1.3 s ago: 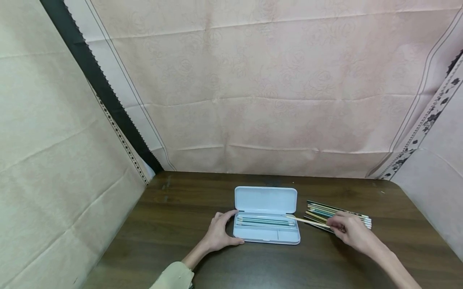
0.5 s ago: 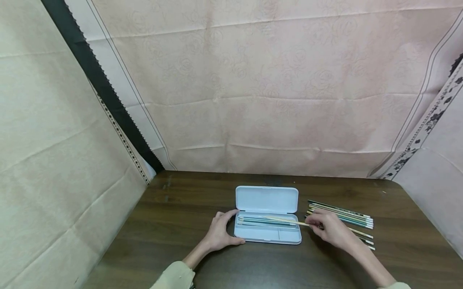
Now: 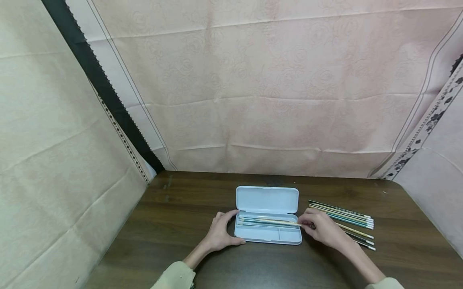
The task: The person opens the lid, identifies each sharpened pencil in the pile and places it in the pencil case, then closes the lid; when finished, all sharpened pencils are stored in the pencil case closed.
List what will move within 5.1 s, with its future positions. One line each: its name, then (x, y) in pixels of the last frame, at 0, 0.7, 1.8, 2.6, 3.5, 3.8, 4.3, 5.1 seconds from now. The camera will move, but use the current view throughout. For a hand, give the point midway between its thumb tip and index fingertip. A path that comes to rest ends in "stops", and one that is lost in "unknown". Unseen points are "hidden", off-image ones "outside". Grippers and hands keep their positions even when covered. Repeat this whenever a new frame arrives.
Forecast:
yellow pencil: (281, 222) (269, 224) stops
right hand: (298, 226) (288, 226) (312, 217) (351, 222) (358, 226) stops

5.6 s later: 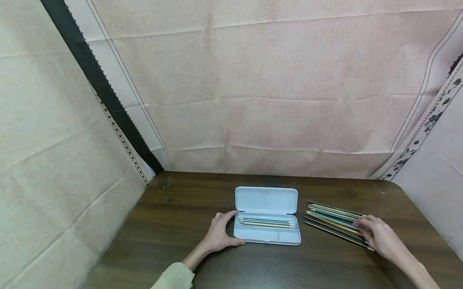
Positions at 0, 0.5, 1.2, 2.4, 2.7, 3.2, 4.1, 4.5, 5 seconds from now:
teal pencil: (336, 219) (327, 222) (310, 224) (275, 219) (270, 220) stops
right hand: (356, 228) (348, 229) (328, 229) (297, 223) (291, 222) (283, 220) (313, 213) (342, 218) (353, 224)

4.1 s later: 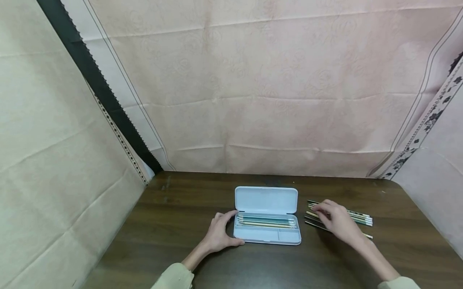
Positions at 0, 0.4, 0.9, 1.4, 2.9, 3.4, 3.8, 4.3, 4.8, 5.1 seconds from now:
teal pencil: (341, 215) (341, 215) (341, 215) (341, 215) (340, 218) (335, 219) (328, 220) (319, 219) (308, 220) (300, 220)
right hand: (313, 212) (342, 218) (354, 223) (354, 223) (355, 225) (353, 226) (345, 225) (337, 226) (324, 224) (316, 224)

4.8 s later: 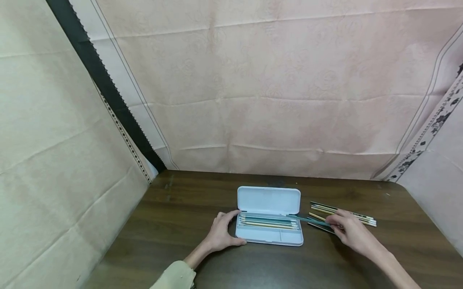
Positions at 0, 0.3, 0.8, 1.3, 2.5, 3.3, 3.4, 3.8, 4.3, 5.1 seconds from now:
teal pencil: (311, 221) (302, 221) (288, 222) (274, 221) (268, 223) stops
right hand: (327, 225) (318, 225) (306, 226) (295, 227) (283, 228) (320, 217) (329, 215) (352, 218) (358, 216) (359, 217)

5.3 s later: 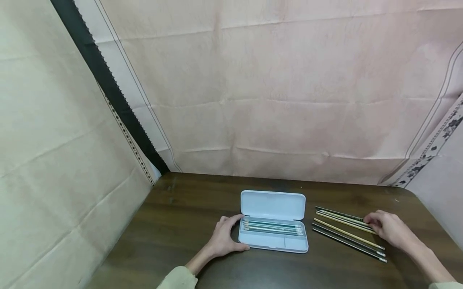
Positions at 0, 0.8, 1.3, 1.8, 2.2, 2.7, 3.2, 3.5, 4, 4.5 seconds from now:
yellow pencil: (349, 219) (349, 218) (349, 222) (346, 224) (338, 224) (326, 227) (310, 228) (299, 228) (280, 227) (273, 227)
right hand: (366, 224) (365, 226) (365, 229) (364, 230) (356, 230) (344, 233) (328, 233) (318, 233) (302, 232) (291, 230)

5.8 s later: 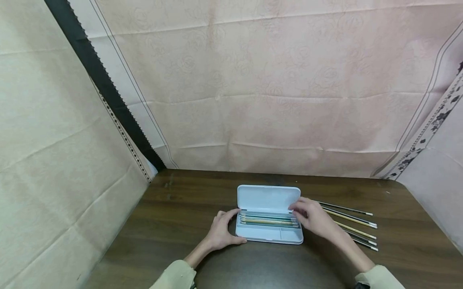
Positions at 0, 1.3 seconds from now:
right hand: (289, 212) (296, 194)

